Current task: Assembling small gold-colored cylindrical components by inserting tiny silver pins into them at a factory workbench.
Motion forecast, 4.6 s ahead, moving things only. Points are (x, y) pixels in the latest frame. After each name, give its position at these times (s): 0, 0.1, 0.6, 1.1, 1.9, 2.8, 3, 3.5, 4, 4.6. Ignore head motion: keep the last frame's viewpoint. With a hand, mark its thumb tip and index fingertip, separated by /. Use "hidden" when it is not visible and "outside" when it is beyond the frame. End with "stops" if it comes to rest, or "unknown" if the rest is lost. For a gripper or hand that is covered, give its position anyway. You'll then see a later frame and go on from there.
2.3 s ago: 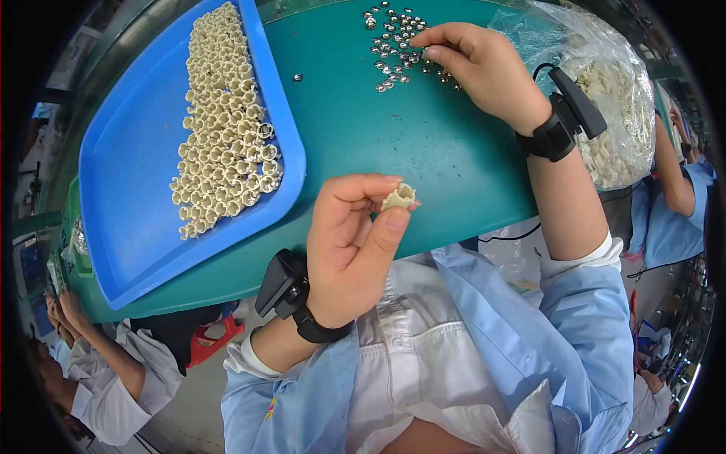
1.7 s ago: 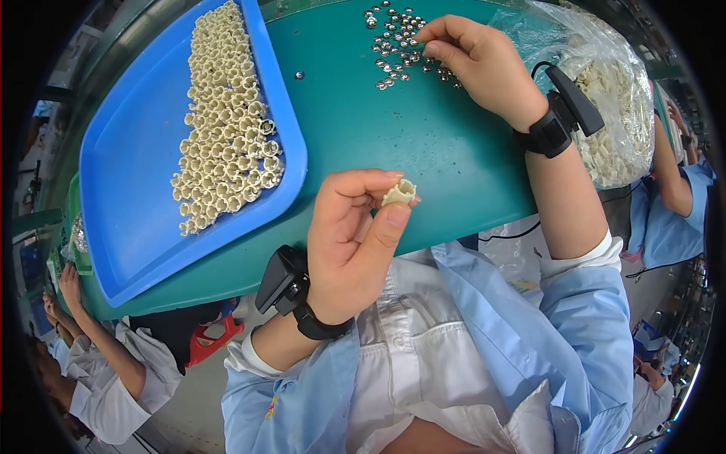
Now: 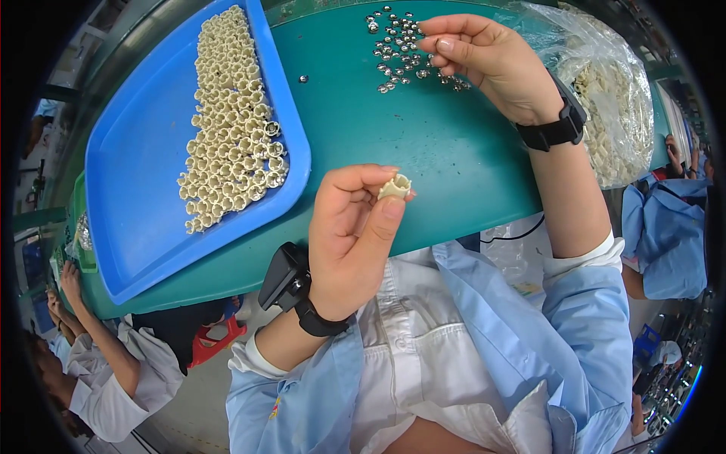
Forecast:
cream plastic cylindrical socket: (395, 188) (397, 188) (388, 179) (398, 172) (401, 194) (446, 172) (441, 172) (358, 182) (187, 192) (202, 203)
small silver pin: hidden hidden (454, 48) (429, 160) hidden hidden hidden hidden hidden hidden
left hand: (399, 207)/(390, 171) (401, 207)/(391, 171) (384, 189)/(381, 158) (389, 180)/(389, 151) (391, 199)/(389, 176) (437, 179)/(428, 135) (433, 178)/(428, 132) (371, 192)/(366, 167) (193, 197)/(185, 186) (190, 207)/(184, 171)
right hand: (443, 44)/(426, 32) (445, 41)/(428, 35) (466, 51)/(441, 40) (441, 160)/(431, 147) (417, 197)/(418, 186) (464, 184)/(457, 155) (456, 185)/(447, 158) (467, 170)/(479, 167) unknown

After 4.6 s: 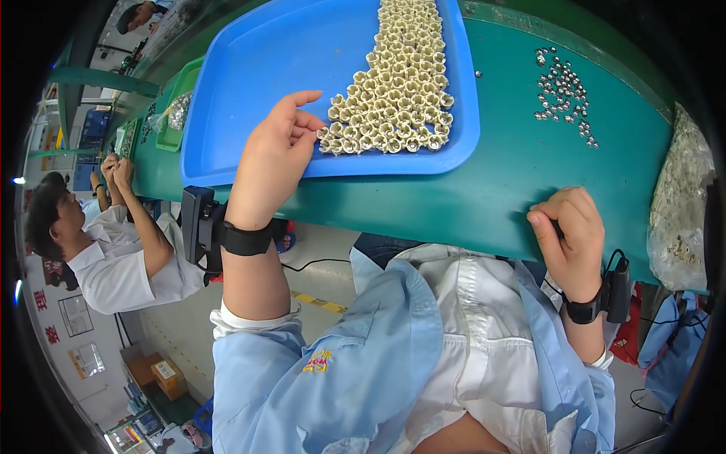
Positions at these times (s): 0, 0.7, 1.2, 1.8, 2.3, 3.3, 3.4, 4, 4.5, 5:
left hand: (310, 131)/(319, 99) (500, 226)/(522, 219) (526, 229)/(539, 224) (529, 227)/(536, 221) (529, 227)/(537, 221) (521, 208)/(524, 179) (524, 208)/(529, 179) (523, 211)/(519, 191) (517, 203)/(517, 180) (513, 187)/(519, 178)
right hand: (538, 216)/(546, 218) (565, 207)/(566, 199) (691, 231)/(697, 233) (675, 186)/(681, 174) (689, 228)/(683, 215) (538, 215)/(542, 187) (537, 212)/(542, 189) (590, 134)/(591, 122) (589, 125)/(589, 118) (598, 119)/(597, 115)

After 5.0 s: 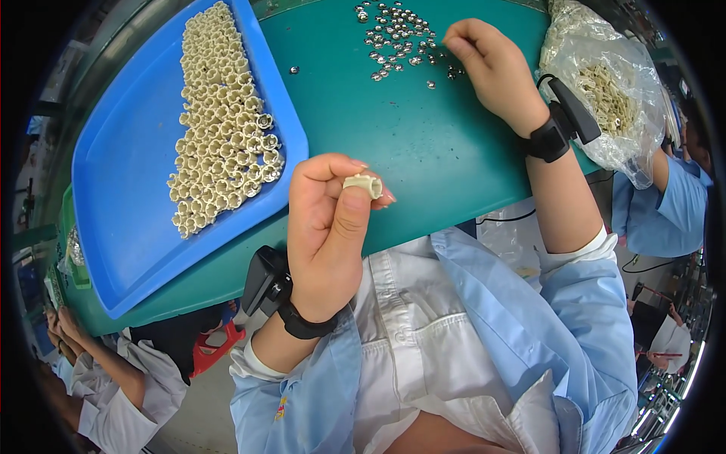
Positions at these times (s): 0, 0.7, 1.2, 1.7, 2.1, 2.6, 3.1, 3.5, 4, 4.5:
cream plastic cylindrical socket: (362, 186) (355, 182) (354, 184) (346, 185) (352, 198) (353, 186) (364, 206) (365, 200) (145, 213) (172, 209)
small silver pin: hidden (434, 88) (370, 170) hidden hidden hidden hidden hidden hidden hidden
left hand: (354, 187)/(364, 168) (343, 181)/(347, 165) (334, 180)/(340, 164) (336, 186)/(333, 169) (343, 205)/(339, 181) (350, 191)/(346, 162) (384, 223)/(359, 184) (377, 216)/(356, 183) (151, 216)/(139, 200) (165, 225)/(162, 196)
right hand: (450, 43)/(449, 38) (469, 92)/(442, 86) (385, 171)/(369, 160) (362, 183)/(360, 171) (367, 201)/(362, 189) (384, 195)/(383, 172) (405, 202)/(400, 188) (409, 181)/(405, 166) (407, 185)/(408, 175) (410, 183)/(410, 175)

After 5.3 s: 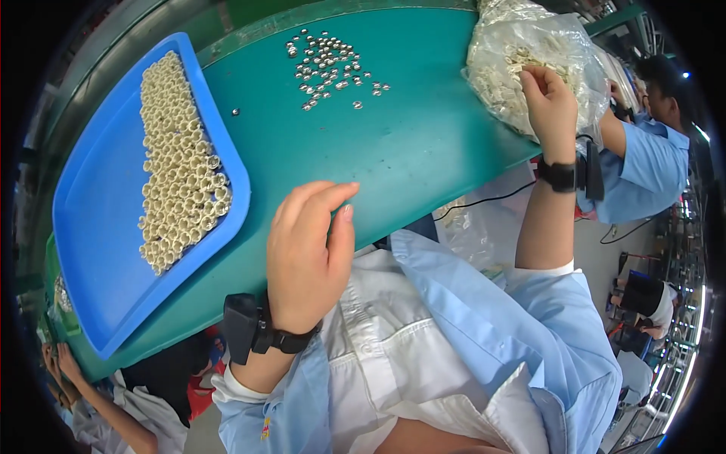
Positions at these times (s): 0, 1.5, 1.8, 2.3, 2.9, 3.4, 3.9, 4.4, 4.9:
cream plastic cylindrical socket: hidden (354, 192) (337, 189) (339, 191) (337, 192) (331, 187) (330, 190) stops
small silver pin: (357, 104) (357, 104) (357, 104) (362, 96) (366, 87) (353, 126) (336, 180) hidden hidden
left hand: (344, 210)/(350, 188) (335, 193)/(341, 169) (323, 189)/(335, 174) (323, 191)/(328, 175) (322, 192)/(327, 174) (308, 185)/(325, 171) (308, 186)/(318, 176) unknown
right hand: (521, 71)/(522, 64) (354, 215)/(357, 188) (367, 182)/(366, 158) (370, 102)/(372, 95) (377, 90)/(374, 85) (374, 142)/(362, 136) (351, 184)/(344, 174) (337, 190)/(337, 182) (346, 190)/(350, 188)

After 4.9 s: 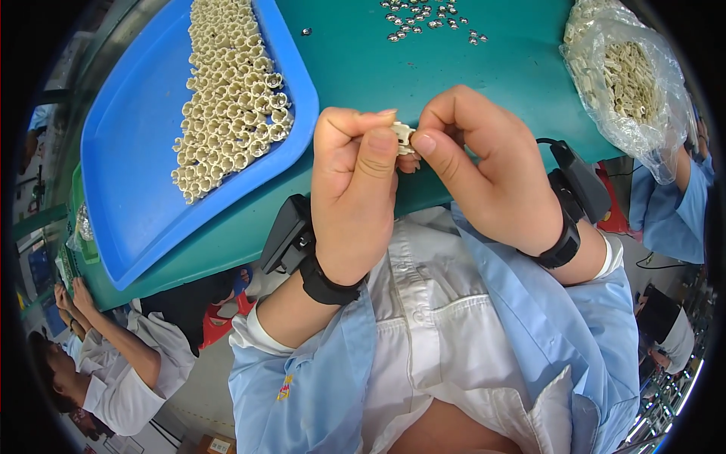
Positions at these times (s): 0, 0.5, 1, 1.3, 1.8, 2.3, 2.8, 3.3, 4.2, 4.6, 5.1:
cream plastic cylindrical socket: (403, 138) (402, 140) (387, 144) (395, 144) (201, 76) (192, 95) hidden hidden hidden hidden hidden
cream plastic cylindrical socket: hidden hidden hidden hidden hidden hidden hidden hidden (618, 73) (485, 126) (414, 137)
left hand: (379, 130)/(383, 120) (388, 140)/(381, 126) (358, 137)/(380, 123) (366, 127)/(389, 109) (411, 130)/(410, 103) (438, 136)/(438, 113) (417, 147)/(415, 122) (397, 151)/(398, 132) (406, 161)/(405, 146) (437, 157)/(431, 126) (417, 153)/(402, 119)
right hand: (426, 140)/(431, 139) (416, 142)/(423, 153) (407, 162)/(409, 134) (411, 159)/(407, 123) (214, 55)/(210, 49) (193, 84)/(187, 82) (461, 20)/(440, 5) (600, 72)/(607, 67) (629, 79)/(628, 58) (517, 133)/(508, 97) (463, 146)/(432, 140)

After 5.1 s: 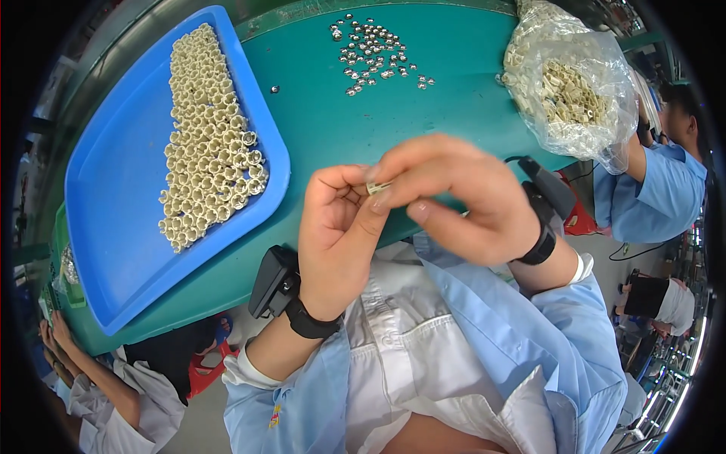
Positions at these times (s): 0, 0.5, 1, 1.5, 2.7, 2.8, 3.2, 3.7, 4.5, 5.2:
cream plastic cylindrical socket: (378, 187) (382, 184) (378, 182) (367, 183) (368, 193) (367, 194) (356, 189) (155, 158) (159, 163) hidden
small silver pin: hidden hidden (424, 86) (429, 100) hidden hidden hidden hidden hidden hidden
left hand: (382, 201)/(367, 170) (376, 200)/(372, 171) (374, 198)/(370, 170) (348, 189)/(357, 169) (347, 186)/(354, 176) (344, 188)/(352, 177) (328, 179)/(345, 162) (380, 185)/(377, 165) (397, 189)/(393, 170) (369, 201)/(364, 182)
right hand: (421, 190)/(394, 189) (434, 85)/(429, 77) (437, 86)/(441, 79) (437, 101)/(425, 93) (381, 193)/(376, 183) (377, 196)/(371, 185) (372, 193)/(359, 169) (165, 151)/(166, 139) (169, 152)/(168, 144) (562, 106)/(563, 103)

